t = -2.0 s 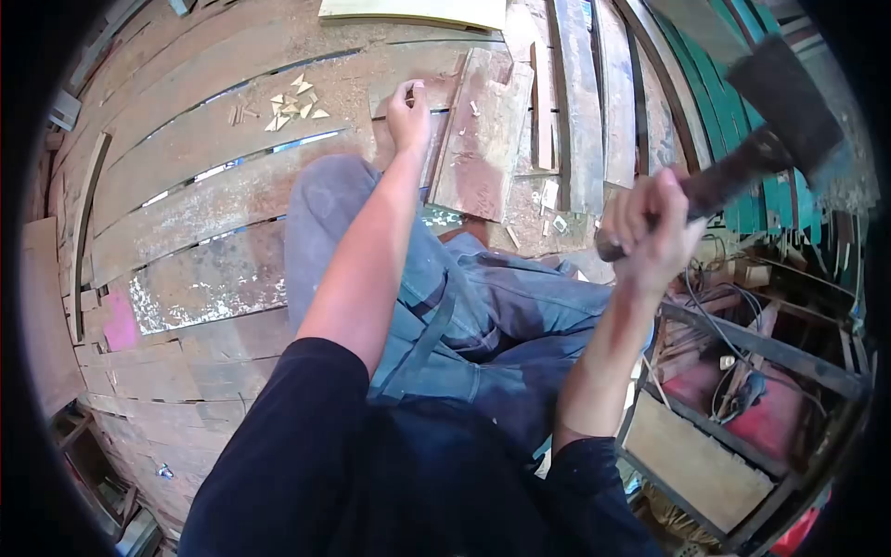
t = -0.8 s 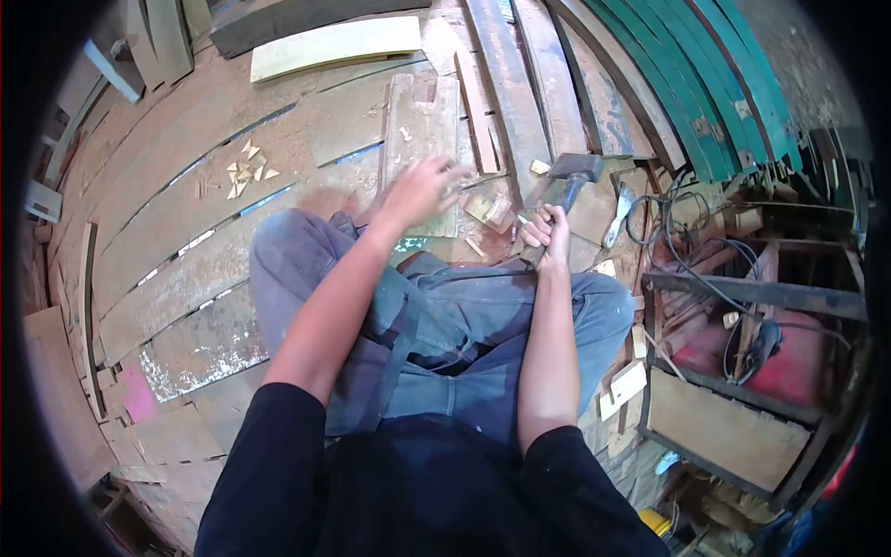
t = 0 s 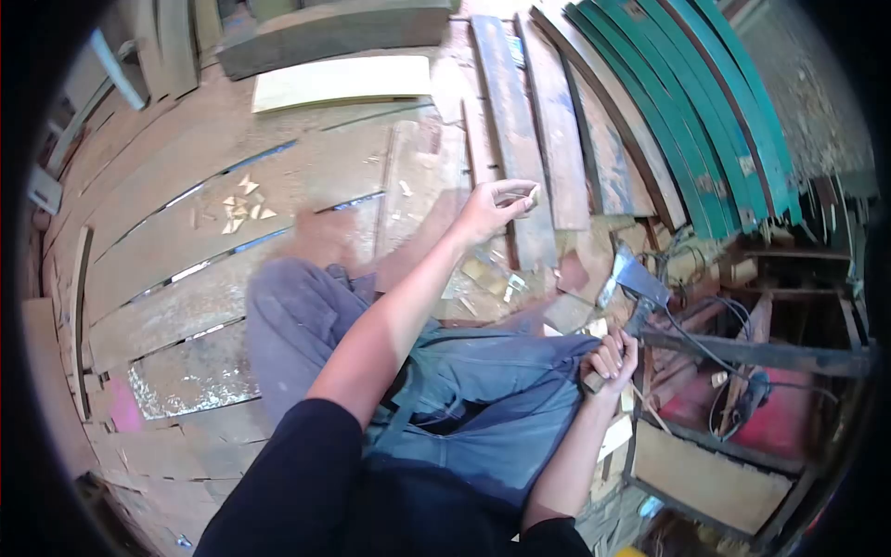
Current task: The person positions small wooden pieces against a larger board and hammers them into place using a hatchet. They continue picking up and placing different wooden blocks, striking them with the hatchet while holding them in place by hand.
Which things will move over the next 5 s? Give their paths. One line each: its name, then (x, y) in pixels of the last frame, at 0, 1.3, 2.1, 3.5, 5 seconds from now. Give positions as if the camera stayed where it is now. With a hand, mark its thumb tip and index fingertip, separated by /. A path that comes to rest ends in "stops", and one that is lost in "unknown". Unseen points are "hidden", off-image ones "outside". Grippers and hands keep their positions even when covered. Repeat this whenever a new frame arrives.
hatchet with dark handle: (638, 306) (621, 304) (621, 304) (491, 220) (452, 198)
pale rectangular wood block: (484, 276) (498, 274) (491, 242) (409, 209) (408, 211)
small pale wood wedge: (533, 195) (276, 198) stops
left hand: (531, 203)/(537, 188) (495, 286)/(499, 278) (460, 239)/(482, 228) (399, 204)/(407, 191) (403, 206)/(409, 193)
right hand: (627, 332)/(623, 346) (614, 324)/(611, 337) (612, 322)/(609, 335) (476, 274)/(490, 302) (440, 244)/(445, 258)

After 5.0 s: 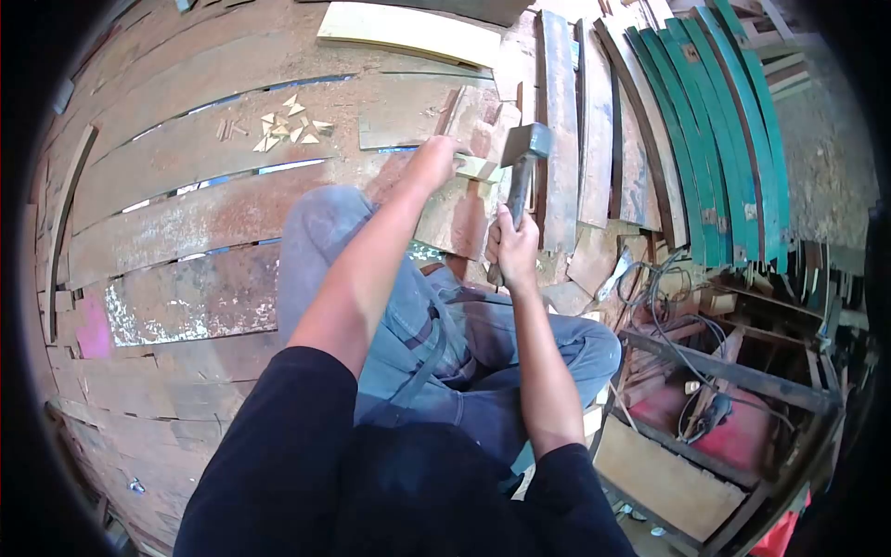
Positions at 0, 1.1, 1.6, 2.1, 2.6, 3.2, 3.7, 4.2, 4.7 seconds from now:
hatchet with dark handle: (522, 167) (517, 172) (542, 163) (517, 176) (530, 179) (523, 173) (560, 157) (531, 167) (529, 159)
right hand: (501, 206)/(501, 219) (506, 218)/(524, 177) (535, 207)/(554, 171) (511, 213)/(529, 179) (526, 223)/(543, 188) (522, 215)/(538, 177) (546, 202)/(567, 171) (527, 208)/(547, 169) (523, 209)/(539, 168)

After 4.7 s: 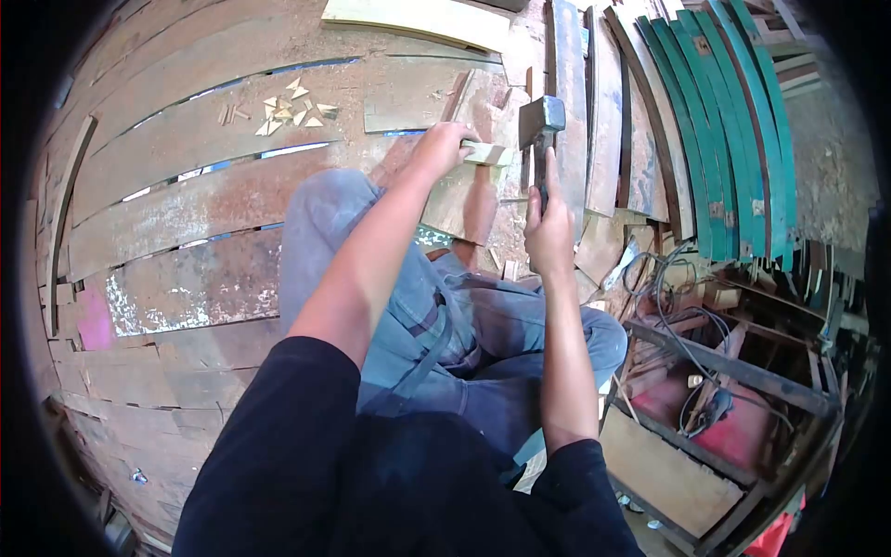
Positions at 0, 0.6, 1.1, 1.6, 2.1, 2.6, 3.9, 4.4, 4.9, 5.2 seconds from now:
hatchet with dark handle: (540, 145) (544, 147) (538, 152) (557, 137) (568, 141) (538, 161) (611, 133) (538, 160) (641, 126) (537, 154)
right hand: (533, 195)/(550, 154) (538, 192)/(557, 152) (541, 192)/(555, 149) (543, 181)/(568, 144) (561, 182)/(585, 147) (543, 195)/(559, 161) (587, 183)/(613, 152) (534, 202)/(551, 167) (610, 175)/(647, 143) (538, 196)/(557, 156)

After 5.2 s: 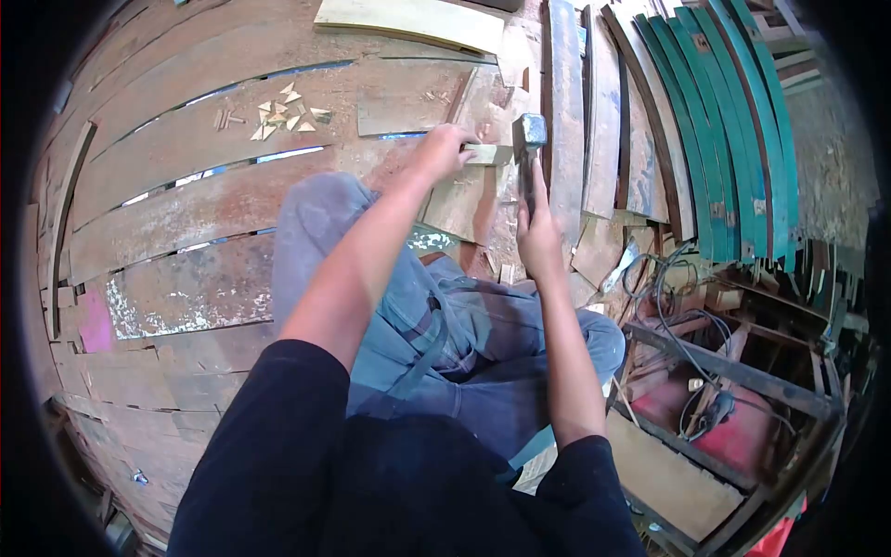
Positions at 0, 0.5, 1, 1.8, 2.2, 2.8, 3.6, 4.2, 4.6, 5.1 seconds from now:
hatchet with dark handle: (529, 156) (605, 120) (535, 156) (521, 175) (562, 195) (582, 208) (578, 206) (571, 210) (582, 199) (521, 170)
pale rectangular wood block: (484, 155) (481, 154) (482, 154) (483, 153) (481, 155) (478, 152) (515, 160) (467, 147) stops
left hand: (472, 154)/(477, 142) (467, 154)/(473, 143) (471, 156)/(475, 145) (468, 153)/(473, 142) (468, 153)/(474, 141) (465, 154)/(475, 139) (504, 166)/(515, 141) (459, 155)/(467, 134) (469, 148)/(470, 136) (460, 144)/(463, 133)
right hand: (531, 199)/(550, 157) (586, 168)/(617, 133) (532, 195)/(549, 157) (523, 217)/(539, 186) (554, 228)/(575, 208) (568, 240)/(591, 218) (541, 211)/(543, 214) (539, 245)/(556, 249) (545, 232)/(543, 257) (494, 221)/(497, 241)

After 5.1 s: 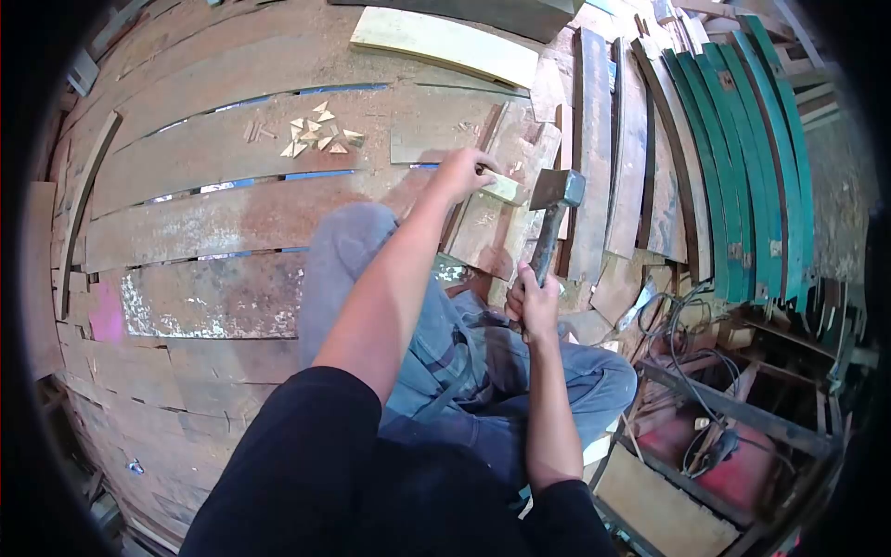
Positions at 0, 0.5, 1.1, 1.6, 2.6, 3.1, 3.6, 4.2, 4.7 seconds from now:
hatchet with dark handle: (553, 214) (551, 203) (612, 191) (554, 209) (605, 267) (588, 275) (583, 282) (576, 271) (576, 262)
small triangular wood offcut: hidden hidden hidden hidden (559, 201) (565, 313) (537, 236) (508, 226) (517, 237)
left hand: (493, 181)/(496, 170) (490, 182)/(493, 171) (488, 182)/(489, 172) (489, 185)/(488, 174) (556, 216)/(576, 190) (560, 331)/(569, 298) (533, 245)/(534, 223) (504, 236)/(515, 217) (500, 244)/(522, 225)
right hand: (523, 263)/(524, 283) (525, 252)/(528, 273) (553, 241)/(550, 261) (526, 256)/(531, 277) (575, 299)/(571, 320) (558, 301)/(557, 319) (556, 303)/(554, 320) (549, 297)/(550, 313) (541, 304)/(538, 324)

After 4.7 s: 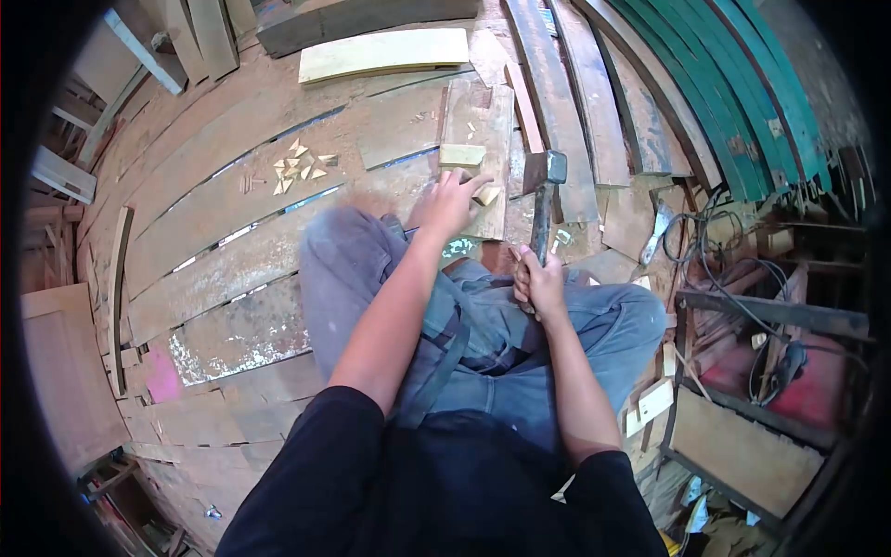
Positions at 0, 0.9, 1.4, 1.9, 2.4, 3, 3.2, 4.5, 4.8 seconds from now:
hatchet with dark handle: (544, 195) (557, 203) (526, 176) (490, 200) (501, 202) (507, 204) (520, 202) stops
small triangular wood offcut: (486, 194) (485, 182) (474, 183) (474, 183) (476, 181) (481, 180) (482, 184) (487, 182) (487, 174)
left hand: (473, 205)/(487, 180) (479, 187)/(474, 173) (435, 156)/(435, 150) (416, 150)/(419, 144) (466, 184)/(469, 173) (479, 187)/(477, 170) (485, 190)/(484, 175) (490, 192)/(486, 159) (482, 179)/(483, 161)
right hand: (524, 247)/(528, 268) (536, 241)/(531, 257) (507, 244)/(513, 263) (479, 254)/(487, 272) (489, 253)/(494, 275) (491, 253)/(497, 273) (500, 251)/(505, 270) stops

